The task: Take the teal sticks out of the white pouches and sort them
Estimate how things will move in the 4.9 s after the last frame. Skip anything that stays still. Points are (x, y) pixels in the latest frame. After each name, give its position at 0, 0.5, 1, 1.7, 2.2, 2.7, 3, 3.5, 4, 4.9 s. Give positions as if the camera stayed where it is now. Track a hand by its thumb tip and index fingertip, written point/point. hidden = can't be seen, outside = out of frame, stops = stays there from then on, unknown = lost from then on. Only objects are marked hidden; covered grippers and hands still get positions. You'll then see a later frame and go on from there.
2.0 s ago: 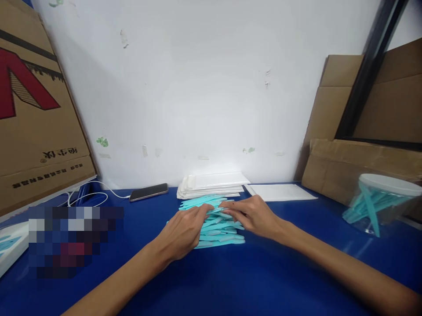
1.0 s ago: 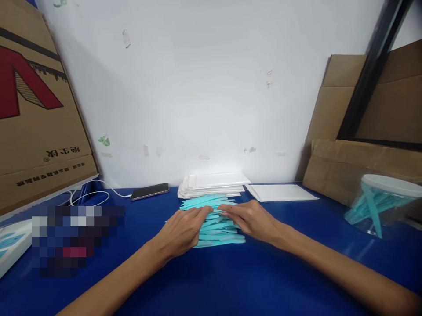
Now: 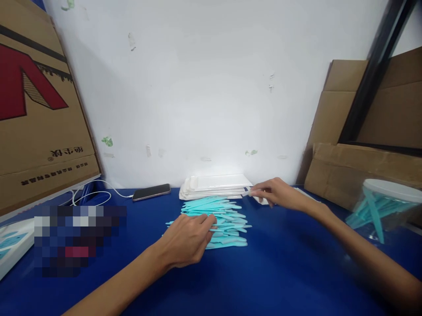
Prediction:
teal plastic razor stick: (220, 245) (226, 242) (224, 253) (213, 271) stops
teal plastic razor stick: hidden hidden hidden (218, 262) (213, 262) (214, 262) (212, 254) (206, 251) stops
bunch of teal razor sticks: hidden hidden hidden hidden hidden hidden hidden hidden (215, 219) (202, 200)
left hand: (209, 232)/(212, 229) (220, 243)/(212, 236) (231, 260)/(221, 256) (220, 246)/(217, 250) (212, 250)/(213, 231) (210, 246)/(209, 235) (208, 240)/(207, 236) (203, 238)/(205, 234) (198, 229)/(207, 225) (190, 207)/(191, 206)
right hand: (252, 194)/(251, 198) (263, 216)/(265, 218) (257, 211)/(262, 213) (246, 208)/(251, 216) (241, 241)/(233, 220) (238, 246)/(231, 224) (238, 239)/(231, 221) (240, 221)/(231, 212) (242, 224)/(233, 219) (255, 197)/(257, 205)

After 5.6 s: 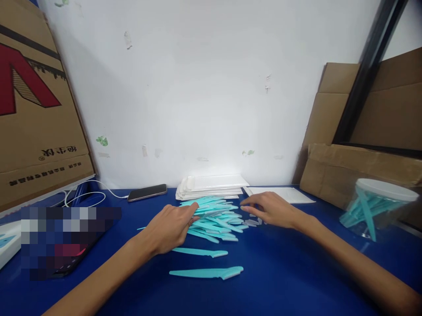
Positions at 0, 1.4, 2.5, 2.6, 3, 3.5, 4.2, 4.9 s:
bunch of teal razor sticks: (204, 209) (215, 215) (205, 208) (204, 207) (192, 192) (203, 203) (220, 221) (210, 207)
clear plastic blade cap: hidden hidden (238, 229) (237, 226) (261, 221) (275, 238) stops
left hand: (193, 218)/(192, 220) (208, 225)/(206, 225) (200, 217)/(202, 207) (200, 215)/(203, 209) (193, 203)/(194, 195) unknown
right hand: (244, 210)/(241, 208) (234, 216)/(229, 220) (240, 235)/(235, 228) (238, 231)/(238, 233) (263, 223)/(263, 226) (247, 203)/(246, 203) (226, 230)/(221, 224) (242, 201)/(237, 202)

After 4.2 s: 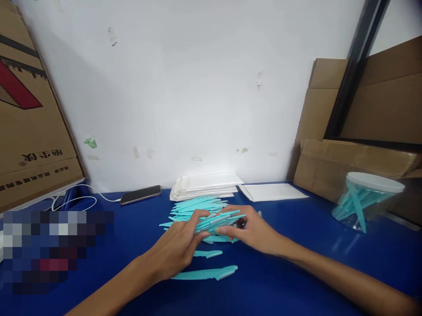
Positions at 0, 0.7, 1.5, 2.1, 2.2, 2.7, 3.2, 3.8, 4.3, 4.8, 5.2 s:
bunch of teal razor sticks: (213, 221) (203, 207) (204, 207) (204, 205) (204, 206) (203, 207) (199, 202) (181, 189) (203, 210) (193, 200) (192, 201)
teal plastic razor stick: hidden hidden hidden hidden hidden (222, 200) (234, 179) (263, 254) (241, 265) (217, 237) (211, 219)
left hand: (206, 230)/(209, 217) (195, 216)/(199, 202) (198, 217)/(197, 214) (197, 216)/(196, 211) (197, 217)/(197, 211) (198, 217)/(197, 211) (195, 214)/(195, 209) (184, 199)/(185, 193) (198, 218)/(201, 209) (196, 209)/(195, 209) (198, 208)/(199, 211)
right hand: (218, 230)/(215, 223) (234, 199)/(231, 200) (238, 196)/(234, 199) (245, 193)/(247, 197) (246, 197)/(248, 202) (244, 189)/(232, 192) (253, 175)/(248, 179) (240, 208)/(244, 219) (232, 218)/(233, 230) (231, 208)/(229, 215) (230, 207)/(223, 211)

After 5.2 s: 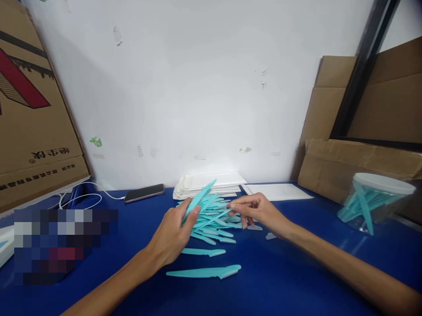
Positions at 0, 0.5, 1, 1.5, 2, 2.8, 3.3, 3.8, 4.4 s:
bunch of teal razor sticks: (196, 200) (211, 215) (204, 208) (208, 219) (211, 226) (212, 224) (211, 220) (204, 214) (213, 231)
left hand: (201, 207)/(203, 210) (216, 224)/(204, 232) (202, 217)/(194, 222) (205, 227)/(201, 224) (207, 235)/(206, 226) (203, 234)/(203, 230) (201, 227)/(206, 217) (193, 221)/(195, 216) (198, 235)/(204, 227)
right hand: (233, 207)/(226, 210) (232, 209)/(226, 214) (250, 191)/(252, 196) (246, 193)/(245, 195) (235, 232)/(219, 217) (238, 220)/(220, 220) (241, 208)/(227, 211) (247, 201)/(243, 203) (226, 244)/(216, 223)

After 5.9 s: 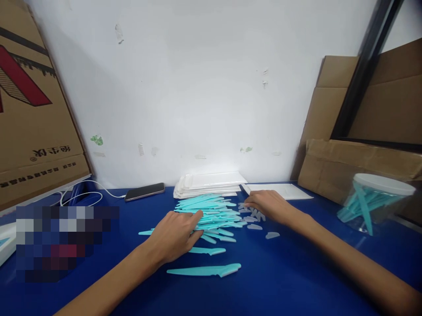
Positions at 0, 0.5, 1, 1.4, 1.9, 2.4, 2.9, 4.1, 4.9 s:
bunch of teal razor sticks: (208, 219) (210, 222) (209, 230) (210, 227) (212, 230) (209, 222) (212, 241) (215, 262) (209, 225)
left hand: (198, 229)/(197, 225) (199, 230)/(205, 204) (199, 233)/(208, 202) (207, 232)/(211, 205) (211, 237)/(214, 207) (200, 229)/(202, 223) (204, 251)/(203, 244) (203, 271)/(205, 263) (205, 234)/(201, 234)
right hand: (245, 203)/(246, 208) (234, 213)/(229, 206) (214, 242)/(205, 228) (217, 235)/(213, 233) (216, 238)/(211, 235) (242, 194)/(249, 203) (242, 195)/(253, 205) (234, 212)/(243, 225) (233, 215)/(244, 227)

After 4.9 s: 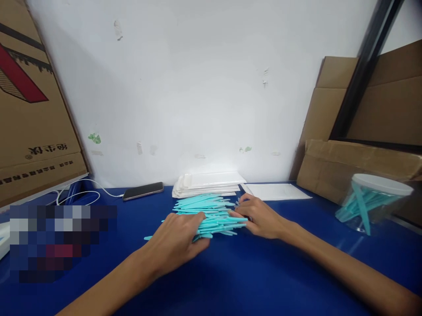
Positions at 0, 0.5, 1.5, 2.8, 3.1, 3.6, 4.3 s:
bunch of teal razor sticks: (208, 225) (187, 205) (178, 204) (174, 203) (173, 207) (178, 206) (183, 218)
teal plastic razor stick: hidden hidden (172, 303) (188, 249) (191, 213) (188, 225) hidden
left hand: (204, 234)/(200, 234) (199, 206)/(187, 219) (191, 194)/(186, 222) (188, 195)/(184, 207) (188, 197)/(178, 215) (196, 204)/(193, 210) (205, 215)/(196, 221)
right hand: (232, 214)/(243, 226) (231, 216)/(241, 227) (231, 218)/(239, 229) (199, 259)/(181, 250) (207, 224)/(188, 203) (203, 245)/(183, 224) (204, 227)/(183, 196)

